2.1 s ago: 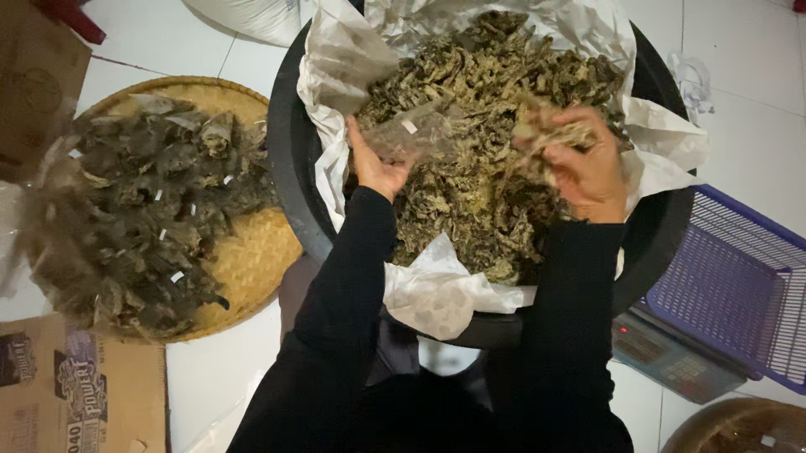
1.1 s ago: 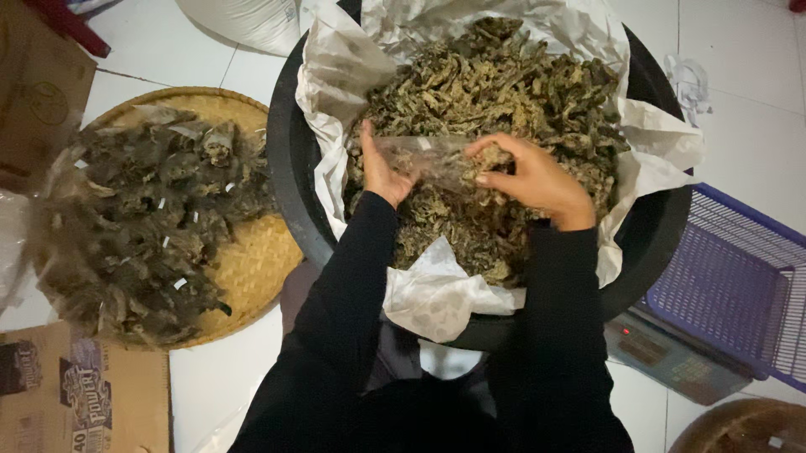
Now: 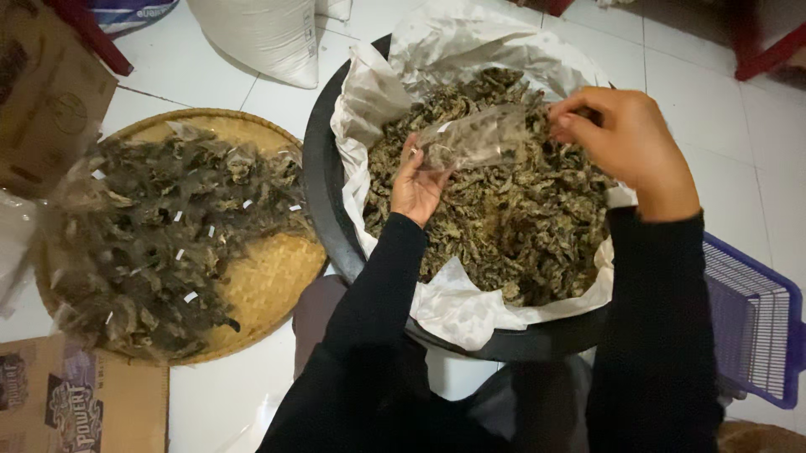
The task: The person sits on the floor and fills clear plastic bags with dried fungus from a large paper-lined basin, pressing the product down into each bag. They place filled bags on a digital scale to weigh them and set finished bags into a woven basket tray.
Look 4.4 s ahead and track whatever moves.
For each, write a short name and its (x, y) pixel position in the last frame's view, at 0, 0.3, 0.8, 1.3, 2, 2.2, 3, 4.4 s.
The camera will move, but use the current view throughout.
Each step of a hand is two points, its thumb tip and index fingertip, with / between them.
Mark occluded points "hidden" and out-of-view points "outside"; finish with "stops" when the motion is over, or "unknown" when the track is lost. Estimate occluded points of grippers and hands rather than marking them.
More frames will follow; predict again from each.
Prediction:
clear plastic bag with white label: (471, 138) (477, 147) (493, 167) (468, 135) (450, 121) (448, 120) (478, 140) (473, 162)
left hand: (419, 153)/(416, 132) (424, 152)/(422, 128) (438, 151)/(453, 141) (407, 135)/(436, 138) (403, 134)/(417, 135) (402, 133)/(416, 134) (427, 146)/(433, 138) (433, 150)/(440, 134)
right hand: (560, 121)/(552, 113) (545, 140)/(536, 133) (538, 179)/(509, 150) (526, 120)/(525, 106) (470, 176)/(450, 154) (469, 172)/(438, 162) (597, 144)/(588, 113) (518, 160)/(517, 152)

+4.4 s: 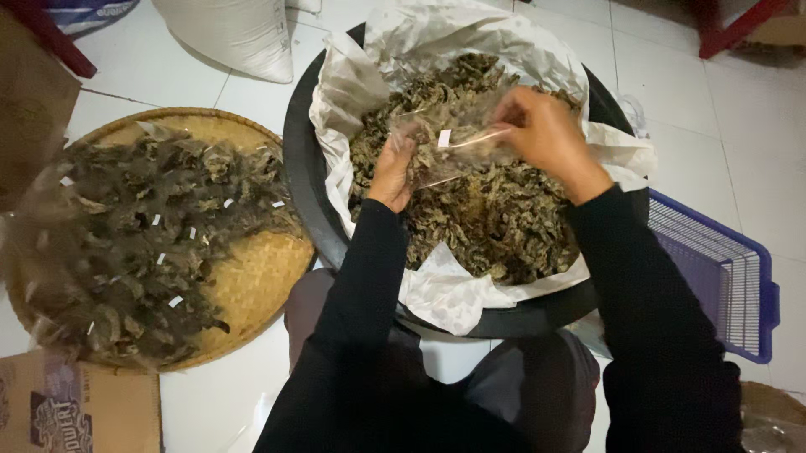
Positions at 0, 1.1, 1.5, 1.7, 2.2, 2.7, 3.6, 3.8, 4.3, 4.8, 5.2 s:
clear plastic bag with white label: (451, 141) (422, 108) (420, 106) (421, 103) (424, 105) (428, 107) (439, 111) (448, 119) (463, 145) (442, 141) (435, 118)
small dried fungus piece: hidden hidden hidden hidden hidden hidden (488, 172) (535, 121) hidden hidden hidden
left hand: (411, 131)/(417, 116) (375, 117)/(393, 111) (375, 116)/(392, 108) (376, 117)/(389, 107) (377, 117)/(392, 108) (381, 118)/(394, 113) (393, 122)/(401, 118) (401, 125)/(399, 118) (420, 135)/(420, 125) (408, 134)/(414, 125) (381, 121)/(404, 118)
right hand: (494, 135)/(493, 127) (419, 160)/(427, 124) (420, 154)/(423, 109) (426, 143)/(434, 93) (492, 164)/(493, 164) (464, 167)/(472, 167) (477, 162)/(481, 157) (553, 120)/(549, 120) (513, 139)/(499, 123) (469, 127)/(462, 124) (523, 84)/(519, 79)

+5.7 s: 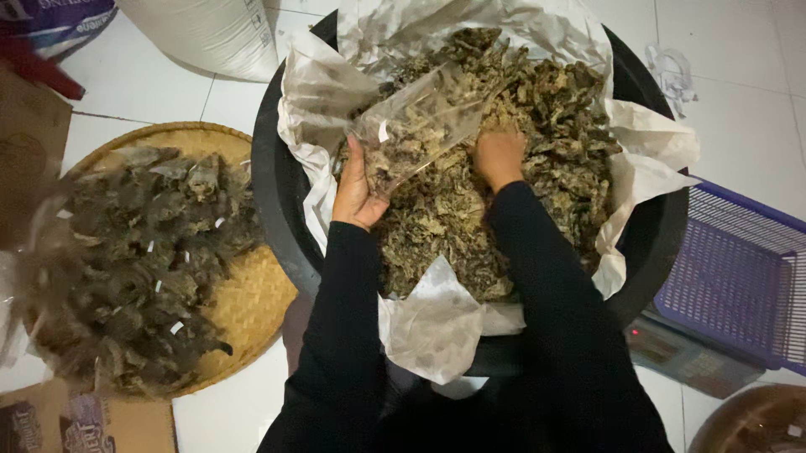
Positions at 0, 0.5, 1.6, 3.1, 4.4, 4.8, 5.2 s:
clear plastic bag with white label: (413, 128) (433, 144) (431, 167) (430, 139) (440, 176) (419, 144) (377, 112)
left hand: (350, 138)/(382, 132) (372, 146)/(389, 131) (378, 155)/(403, 140) (374, 142)/(391, 128) (409, 168)/(412, 144) (370, 152)/(386, 143) (328, 144)/(354, 130)
right hand: (483, 143)/(489, 149) (591, 150)/(593, 128) (477, 154)/(463, 135) (511, 174)/(508, 166) (480, 171)/(474, 153) (513, 118)/(498, 103) (446, 171)/(440, 167)

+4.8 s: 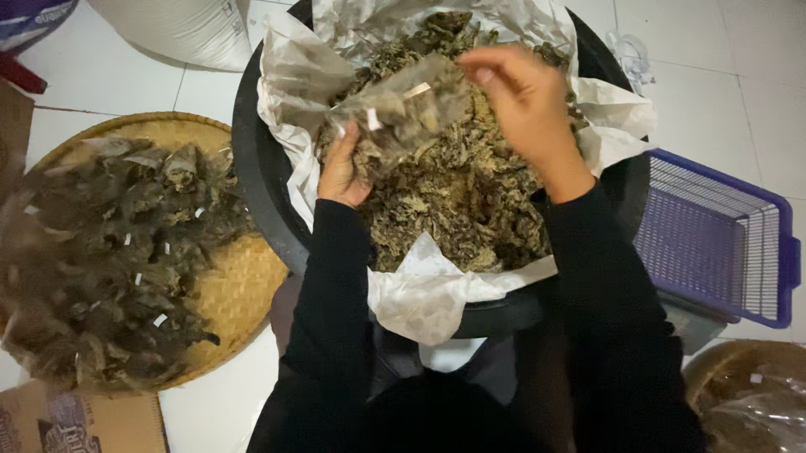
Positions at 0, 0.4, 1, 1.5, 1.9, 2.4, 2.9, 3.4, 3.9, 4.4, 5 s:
clear plastic bag with white label: (398, 116) (357, 86) (373, 91) (422, 124) (435, 147) (415, 151) (433, 163) (429, 152) (370, 86) (375, 91) (433, 123)
pale dried fungus strip: hidden hidden (436, 131) (507, 109) (455, 120) hidden hidden hidden hidden hidden hidden
small dried fungus piece: hidden hidden hidden hidden hidden hidden hidden hidden hidden (430, 189) (502, 106)
left hand: (352, 123)/(367, 117) (310, 117)/(334, 105) (327, 111)/(350, 100) (377, 126)/(376, 118) (403, 139)/(407, 122) (391, 143)/(399, 132) (382, 131)/(396, 128) (397, 146)/(398, 130) (318, 122)/(343, 110) (325, 117)/(346, 106) (386, 132)/(381, 102)
right hand: (485, 76)/(471, 62) (425, 146)/(419, 144) (444, 129)/(450, 125) (538, 116)/(541, 109) (484, 127)/(482, 116) (451, 137)/(434, 108) (472, 171)/(447, 160) (495, 141)/(472, 133) (439, 173)/(421, 155) (432, 198)/(422, 173) (528, 109)/(527, 92)

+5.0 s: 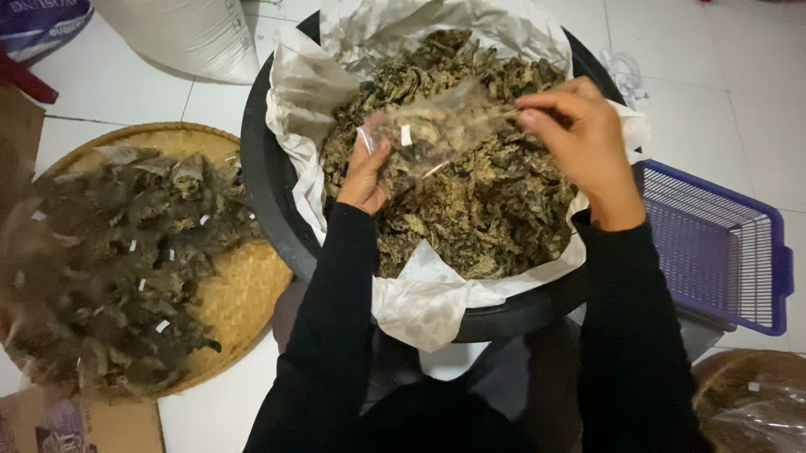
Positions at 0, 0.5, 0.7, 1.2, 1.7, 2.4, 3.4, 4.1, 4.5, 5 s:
clear plastic bag with white label: (433, 133) (435, 168) (439, 174) (444, 192) (638, 245) (659, 276) (696, 299) stops
dark dried fungus strip: hidden hidden hidden hidden hidden hidden hidden hidden (597, 257) (748, 323)
left hand: (388, 141)/(383, 113) (412, 158)/(399, 129) (413, 161)/(406, 133) (412, 157)/(416, 147) (399, 157)/(403, 156) (384, 170)/(378, 163) (384, 169)/(378, 162) (390, 166)/(386, 159) (389, 168)/(384, 159) (382, 175)/(376, 166)
right hand: (523, 119)/(522, 103) (481, 175)/(468, 168) (482, 186)/(461, 178) (481, 188)/(496, 148) (724, 225)/(727, 226) (719, 289)/(725, 298) (617, 252)/(626, 241) (526, 211)/(522, 204) (627, 276)/(626, 264) (776, 336)/(791, 339)

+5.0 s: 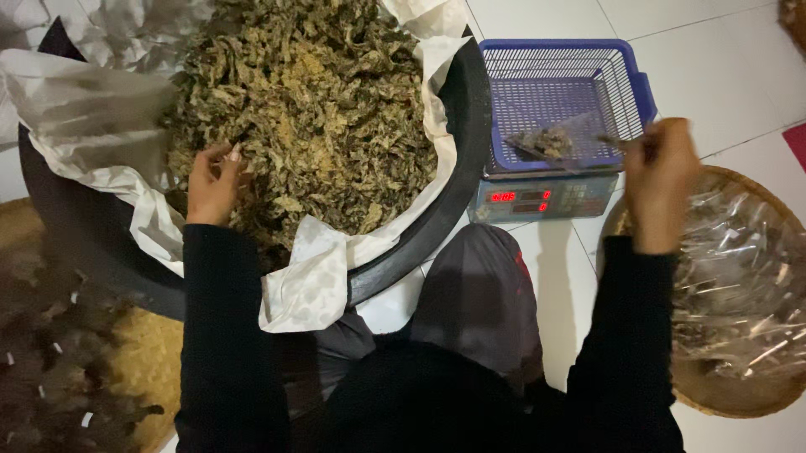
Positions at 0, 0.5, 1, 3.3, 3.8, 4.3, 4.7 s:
empty clear plastic bag: hidden hidden hidden hidden hidden (214, 236) (210, 388)
left hand: (235, 154)/(229, 148) (239, 160)/(228, 150) (239, 159)/(231, 151) (181, 372)/(172, 375) (156, 430)/(150, 437) (131, 265)/(120, 264) (202, 319)/(203, 312)
right hand: (640, 143)/(649, 140) (616, 179)/(612, 162) (640, 176)/(647, 168) (765, 364)/(774, 376) unknown

